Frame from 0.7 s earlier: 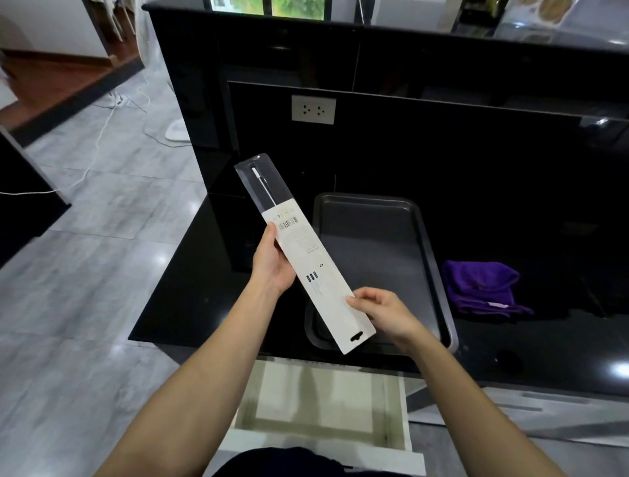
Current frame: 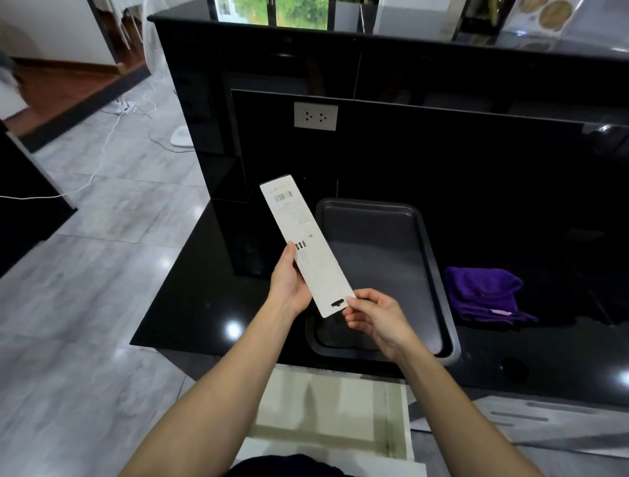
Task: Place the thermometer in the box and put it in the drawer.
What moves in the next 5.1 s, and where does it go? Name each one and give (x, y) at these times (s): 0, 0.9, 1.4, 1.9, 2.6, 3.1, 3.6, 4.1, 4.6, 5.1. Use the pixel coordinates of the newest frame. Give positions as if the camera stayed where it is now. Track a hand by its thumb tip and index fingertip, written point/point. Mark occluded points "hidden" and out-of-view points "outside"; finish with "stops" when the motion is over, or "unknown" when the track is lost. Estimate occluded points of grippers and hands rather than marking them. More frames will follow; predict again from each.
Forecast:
thermometer in white card package: (308, 246) (314, 262) (318, 267) (369, 330) (363, 440) (360, 432) (390, 458) (401, 465) (401, 465) hidden
white kitchen drawer: (324, 423) (324, 423) (324, 423) (324, 423) (324, 423) (324, 423) (324, 423) (325, 426) (329, 397) (331, 378)
left hand: (294, 244)/(312, 241) (310, 266)/(315, 255) (308, 270)/(316, 256) (263, 301)/(273, 292) (247, 397)/(250, 393) (274, 401)/(279, 394) (276, 391)/(266, 397) (268, 422)/(282, 409) (281, 382)/(297, 375) (289, 354)/(301, 341)
right hand: (347, 301)/(347, 300) (382, 289)/(381, 280) (386, 288)/(386, 278) (431, 310)/(424, 300) (470, 366)/(479, 347) (469, 376)/(480, 354) stops

